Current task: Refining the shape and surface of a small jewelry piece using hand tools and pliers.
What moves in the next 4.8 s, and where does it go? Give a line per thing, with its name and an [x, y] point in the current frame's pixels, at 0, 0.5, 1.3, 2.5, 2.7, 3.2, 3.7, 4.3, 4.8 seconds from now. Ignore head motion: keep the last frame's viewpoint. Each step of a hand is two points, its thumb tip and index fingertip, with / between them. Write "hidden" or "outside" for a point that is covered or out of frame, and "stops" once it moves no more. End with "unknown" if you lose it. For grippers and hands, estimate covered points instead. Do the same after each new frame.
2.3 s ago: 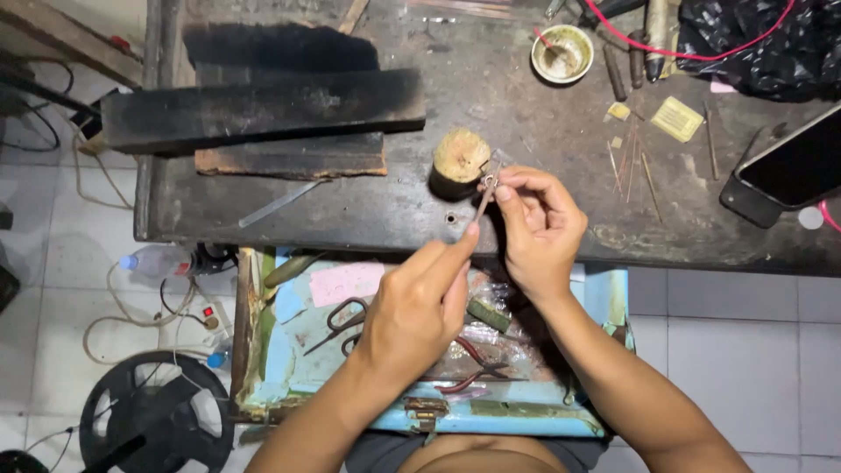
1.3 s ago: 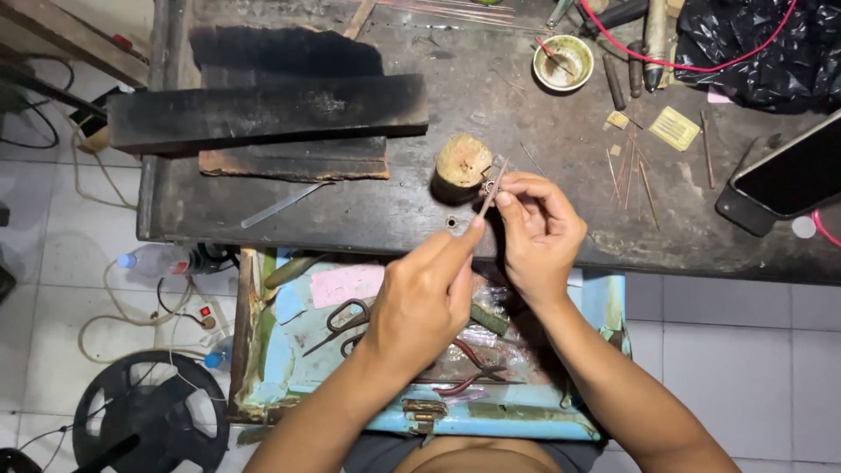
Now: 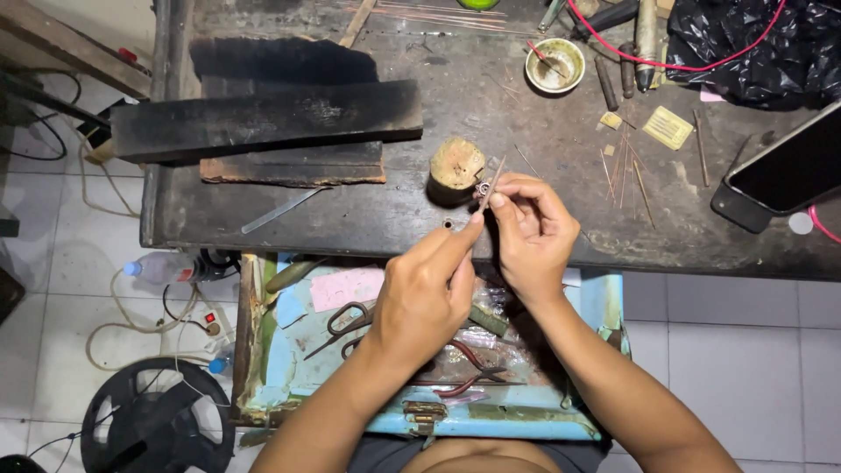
red-handled needle file: [484, 204] [485, 193] [486, 183] [474, 194] [476, 193] [471, 205] [473, 205] [468, 215] [475, 214]
left hand: [463, 252]/[483, 227] [464, 239]/[486, 210] [466, 229]/[490, 200] [454, 235]/[475, 212] [457, 232]/[477, 210] [452, 243]/[470, 221] [454, 247]/[471, 226] [451, 253]/[467, 230] [463, 256]/[475, 225]

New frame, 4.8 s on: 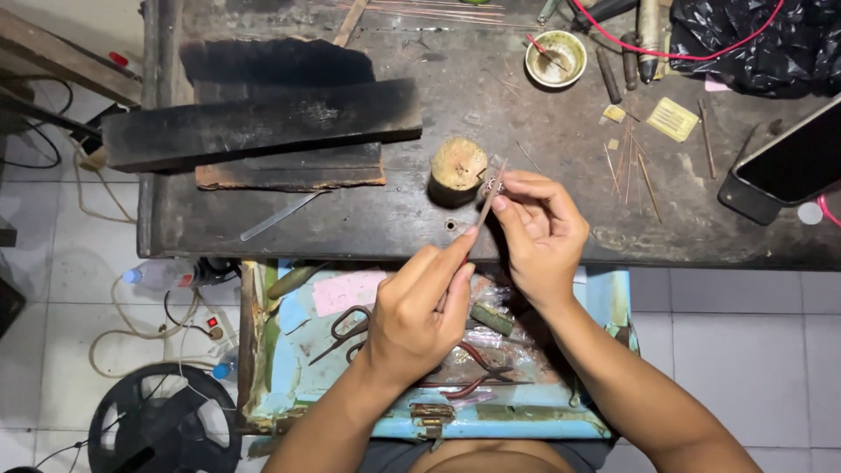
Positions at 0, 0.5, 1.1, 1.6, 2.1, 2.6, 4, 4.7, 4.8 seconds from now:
red-handled needle file: [480, 219] [473, 217] [484, 213] [487, 214] [491, 198] [489, 190] [487, 191] [494, 193] [492, 186]
left hand: [469, 262]/[481, 231] [461, 260]/[472, 230] [466, 254]/[483, 229] [468, 258]/[485, 232] [473, 245]/[492, 218] [474, 229]/[491, 203] [474, 233]/[491, 207] [477, 239]/[494, 213] [479, 228]/[495, 204]

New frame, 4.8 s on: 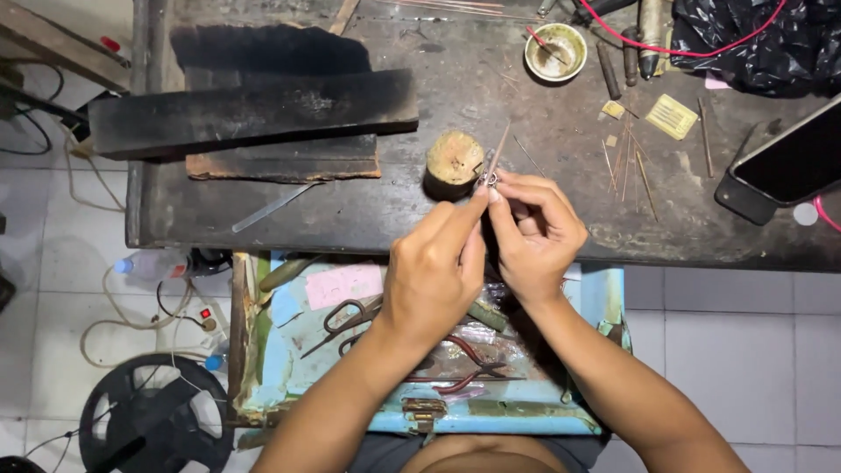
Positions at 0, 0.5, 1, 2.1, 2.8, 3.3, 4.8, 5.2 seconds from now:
small metal jewelry piece: [489, 180] [494, 183] [515, 263] [512, 205] [488, 178] [488, 178] [481, 199] [498, 193]
red-handled needle file: [486, 180] [474, 249] [484, 281] [435, 296] [447, 255] [464, 214] [468, 203] [468, 232]
left hand: [472, 222]/[488, 198] [450, 272]/[461, 231] [491, 298]/[481, 271] [428, 310]/[432, 297] [438, 278]/[449, 261] [448, 245]/[460, 223] [465, 210]/[476, 184] [463, 253]/[472, 233]
right hand: [491, 190]/[500, 188] [504, 196]/[508, 193] [534, 266]/[541, 259] [521, 210]/[528, 203] [493, 187]/[507, 170] [491, 187]/[500, 175] [478, 206]/[488, 204] [503, 200]/[516, 192]

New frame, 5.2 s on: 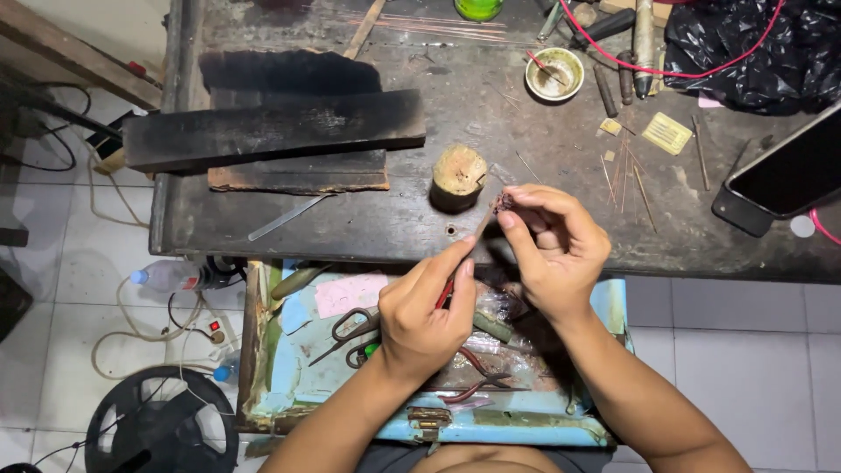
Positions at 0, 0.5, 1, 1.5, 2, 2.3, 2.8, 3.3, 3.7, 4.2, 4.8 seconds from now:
small metal jewelry piece: [502, 204] [480, 219] [496, 210] [492, 213] [494, 215] [490, 220] [500, 214] [492, 218] [499, 214] stops
red-handled needle file: [473, 239] [461, 225] [475, 238] [470, 236] [471, 247] [471, 243] [476, 246] [478, 234] [472, 248] stops
left hand: [467, 259]/[476, 240] [457, 235]/[467, 212] [467, 259]/[479, 239] [465, 249]/[474, 228] [460, 270]/[473, 250] [467, 256]/[480, 235] [471, 265]/[482, 244] [475, 239]/[486, 216] [464, 273]/[475, 249] stops
right hand: [506, 211]/[519, 203] [479, 226]/[491, 224] [494, 218]/[503, 216] [491, 221]/[500, 221] [493, 223]/[501, 225] [488, 228]/[494, 230] [497, 224]/[503, 225] [494, 225]/[495, 231] [498, 222]/[504, 222] [498, 220]/[510, 218] [502, 223]/[512, 219]

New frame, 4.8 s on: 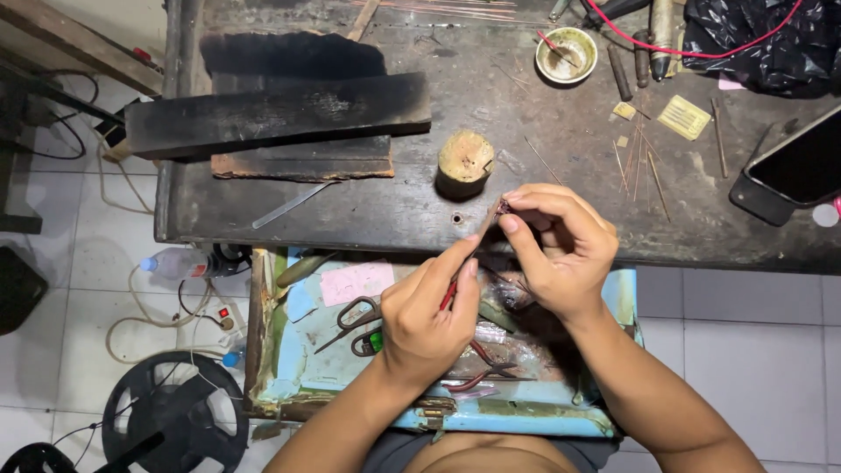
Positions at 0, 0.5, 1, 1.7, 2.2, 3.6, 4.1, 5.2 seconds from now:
small metal jewelry piece: [503, 208] [502, 210] [500, 220] [490, 231] [497, 228] [503, 221] [506, 223] [508, 217]
red-handled needle file: [477, 238] [479, 241] [477, 247] [480, 240] [485, 238] [486, 245] [493, 231] [485, 254]
left hand: [469, 259]/[479, 238] [469, 262]/[481, 242] [469, 268]/[482, 248] [472, 258]/[487, 238] [483, 244]/[496, 224] [476, 267]/[490, 247] [491, 238]/[506, 217] [474, 280]/[480, 256]
right hand: [503, 212]/[514, 207] [506, 214]/[514, 208] [503, 225]/[511, 219] [491, 233]/[503, 226] [496, 230]/[507, 223] [502, 229]/[515, 225] [506, 227]/[516, 224] [515, 225]/[523, 221]

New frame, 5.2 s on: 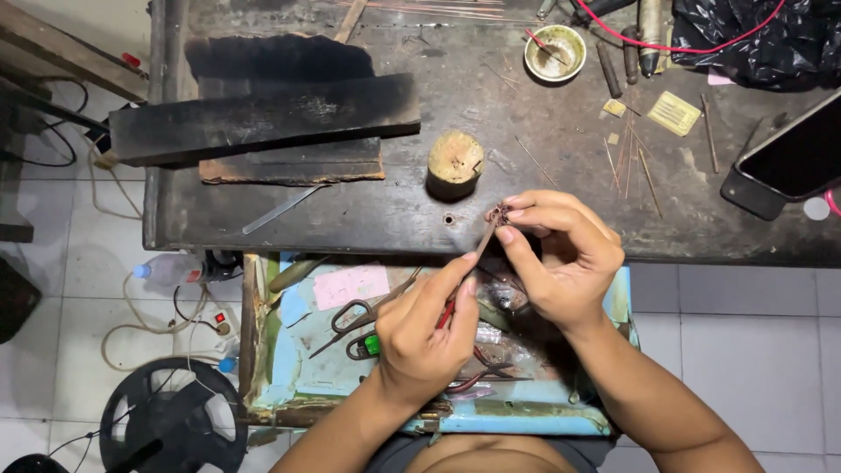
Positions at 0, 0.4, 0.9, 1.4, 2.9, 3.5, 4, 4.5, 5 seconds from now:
red-handled needle file: [476, 254] [475, 244] [465, 236] [474, 253] [475, 243] [469, 238] [478, 241] [481, 242] [469, 238]
left hand: [465, 280]/[470, 256] [476, 251]/[488, 231] [463, 246]/[473, 224] [466, 277]/[471, 253] [471, 255]/[485, 232] [464, 254]/[478, 231] [475, 246]/[487, 226] [482, 257]/[493, 233] [464, 251]/[475, 227]
right hand: [505, 224]/[513, 219] [490, 230]/[501, 227] [497, 223]/[504, 222] [507, 222]/[513, 216] [496, 222]/[505, 221] [503, 217]/[512, 215] [493, 222]/[501, 223] [504, 220]/[508, 223] [506, 221]/[524, 201]

